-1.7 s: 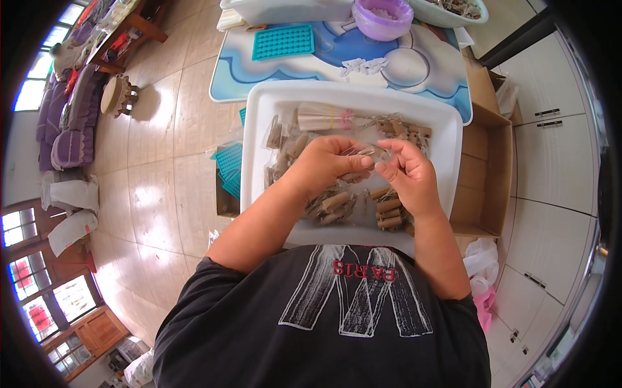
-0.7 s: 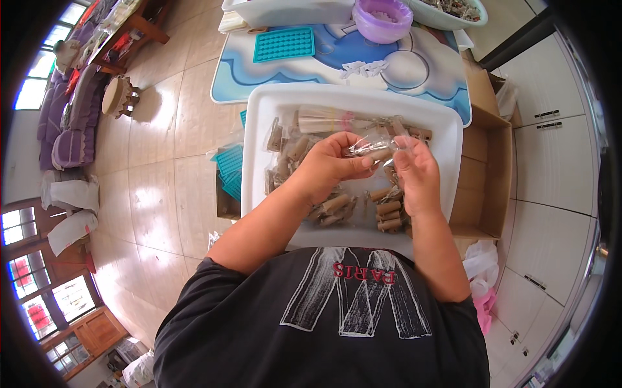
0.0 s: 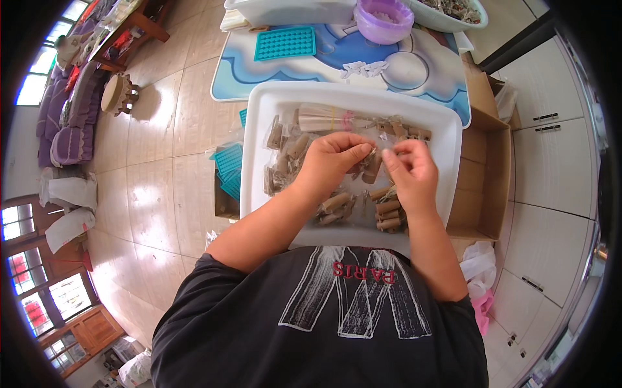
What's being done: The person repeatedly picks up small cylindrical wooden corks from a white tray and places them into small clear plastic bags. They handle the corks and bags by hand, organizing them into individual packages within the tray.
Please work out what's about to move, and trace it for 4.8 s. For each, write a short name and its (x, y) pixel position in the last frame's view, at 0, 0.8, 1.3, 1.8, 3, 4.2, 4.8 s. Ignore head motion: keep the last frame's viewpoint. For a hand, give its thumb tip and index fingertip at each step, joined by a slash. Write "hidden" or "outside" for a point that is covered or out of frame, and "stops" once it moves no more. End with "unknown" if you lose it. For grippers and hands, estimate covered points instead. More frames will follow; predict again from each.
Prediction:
brown cylindrical cork: (372, 168) (370, 179) (369, 185) (370, 186) (367, 173) hidden hidden
small clear plastic bag: (372, 160) (374, 173) (375, 178) (371, 183) (366, 168) hidden hidden
brown cylindrical cork: hidden hidden hidden hidden hidden (376, 154) (346, 137)
left hand: (367, 148)/(371, 144) (372, 160)/(377, 154) (373, 164)/(377, 157) (376, 169)/(381, 161) (356, 148)/(363, 146) (364, 161)/(354, 143) (349, 147)/(348, 128)
right hand: (387, 155)/(389, 152) (418, 143)/(416, 144) (436, 135)/(428, 137) (382, 157)/(388, 155) (390, 157)/(386, 157) (437, 138)/(426, 135) (411, 138)/(394, 136)

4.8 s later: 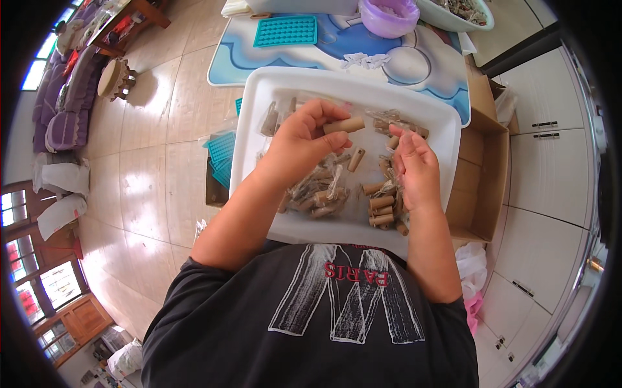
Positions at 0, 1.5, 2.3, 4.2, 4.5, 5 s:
brown cylindrical cork: (344, 126) (364, 147) (372, 146) (386, 141) (377, 145) (384, 153)
small clear plastic bag: hidden hidden hidden (342, 141) (346, 147) (344, 178)
left hand: (346, 137)/(346, 117) (365, 147)/(366, 140) (361, 148)/(364, 138) (349, 146)/(350, 135) (352, 147)/(355, 140) (348, 153)/(361, 159)
right hand: (411, 131)/(392, 129) (381, 155)/(383, 149) (383, 153)/(382, 141) (395, 150)/(397, 134) (388, 153)/(389, 138) (395, 156)/(393, 142)

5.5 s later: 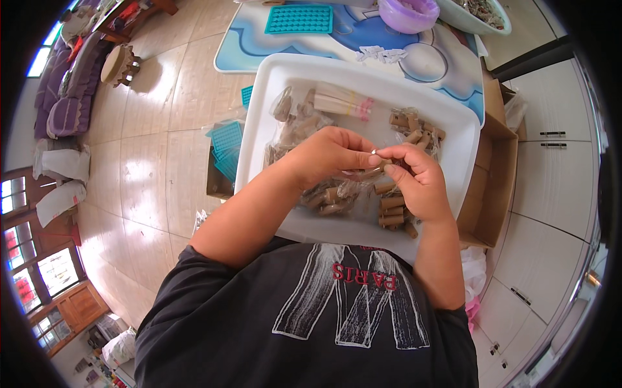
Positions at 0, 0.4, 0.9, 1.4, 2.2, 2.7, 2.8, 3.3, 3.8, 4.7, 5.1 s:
brown cylindrical cork: (383, 161) (381, 156) (360, 161) (362, 159) (360, 163) (362, 164) (367, 164) (374, 173) (366, 160) stops
small clear plastic bag: (362, 173) (353, 177) (360, 161) (365, 159) (366, 160) (365, 162) (366, 164) (373, 172) (367, 159) (375, 165) (371, 165)
left hand: (376, 160)/(378, 157) (372, 163)/(377, 159) (370, 150)/(376, 143) (371, 151)/(375, 137) (370, 154)/(374, 136) (373, 147)/(377, 137) (370, 144)/(377, 138) (379, 153)/(387, 148) (369, 144)/(378, 140) (358, 139)/(365, 141) (359, 143)/(365, 144)
right hand: (390, 166)/(384, 154) (388, 163)/(389, 147) (391, 161)/(388, 146) (406, 149)/(407, 146) (387, 158)/(387, 144) (381, 163)/(382, 147) (381, 160)/(382, 148) (389, 151)/(392, 143) (459, 133)/(451, 137) (397, 148)/(392, 145) (391, 148)/(386, 147)

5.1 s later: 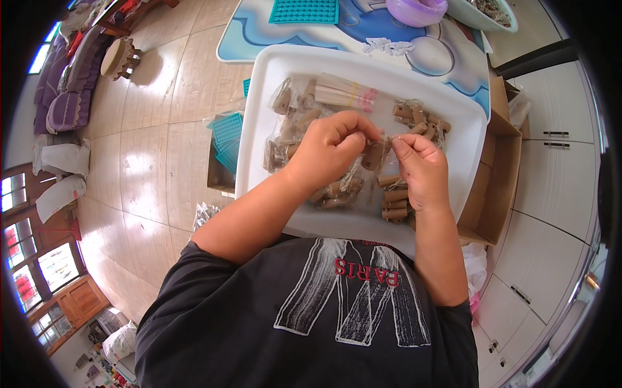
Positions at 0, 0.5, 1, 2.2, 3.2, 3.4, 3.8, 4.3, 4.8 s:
brown cylindrical cork: hidden (373, 150) hidden (392, 143) (402, 145) (400, 140) (407, 128) (409, 128) (403, 134)
small clear plastic bag: hidden hidden hidden hidden hidden hidden hidden (319, 85) (338, 106)
left hand: (364, 135)/(371, 136) (335, 102)/(337, 90) (378, 146)/(377, 133) (383, 125)/(376, 129) (391, 144)/(395, 116) (386, 139)/(388, 117) (327, 86)/(308, 79) (314, 81)/(309, 78) (333, 105)/(330, 102)
right hand: (397, 141)/(392, 140) (475, 128)/(457, 124) (461, 129)/(446, 129) (440, 139)/(434, 137) (419, 137)/(413, 136) (409, 143)/(409, 136) (420, 136)/(421, 128) (420, 139)/(424, 127) (410, 145)/(418, 128)

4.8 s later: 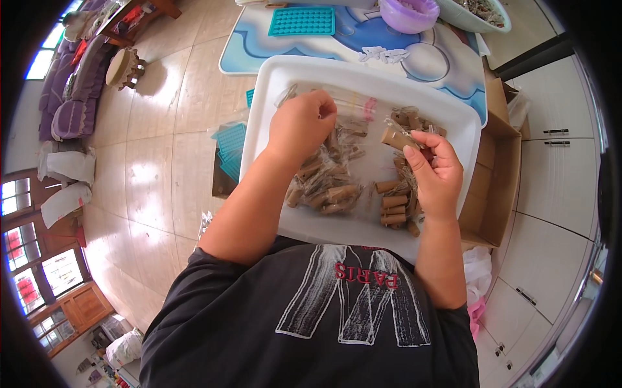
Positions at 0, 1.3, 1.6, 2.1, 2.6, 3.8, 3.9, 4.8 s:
brown cylindrical cork: (398, 140) (387, 155) (394, 149) (387, 161) (377, 152) (384, 154) (383, 156) (381, 161)
small clear plastic bag: (336, 114) (346, 129) (352, 141) (366, 161) (371, 152) (388, 148) (386, 150) (385, 156)
left hand: (332, 114)/(328, 111) (352, 124)/(345, 112) (363, 138)/(360, 126) (372, 169)/(374, 159) (379, 160)/(378, 147) (379, 132)/(387, 130) (379, 133)/(386, 130) (381, 137)/(387, 132)
right hand: (406, 150)/(413, 133) (398, 161)/(399, 146) (400, 158)/(406, 143) (393, 168)/(394, 151) (395, 151)/(396, 145) (404, 144)/(399, 146) (405, 143)/(401, 143) (451, 133)/(443, 129)

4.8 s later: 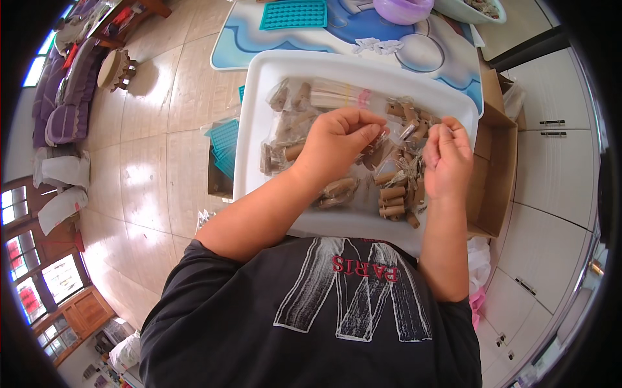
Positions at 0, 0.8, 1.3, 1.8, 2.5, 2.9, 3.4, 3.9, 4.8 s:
brown cylindrical cork: hidden hidden hidden hidden hidden (416, 135) (416, 135) (418, 130) (384, 136)
left hand: (377, 128)/(383, 123) (367, 120)/(371, 124) (325, 110)/(324, 94) (381, 161)/(386, 156) (400, 144)/(405, 126) (307, 80)/(306, 67) (374, 105)/(373, 93) (406, 124)/(398, 117) (384, 116)/(392, 111)
right hand: (447, 123)/(439, 119) (405, 137)/(400, 137) (465, 123)/(452, 119) (485, 131)/(466, 126) (415, 134)/(406, 151) (498, 217)/(492, 231) (435, 250)/(442, 246) (436, 247)/(438, 250) (416, 135)/(420, 114)

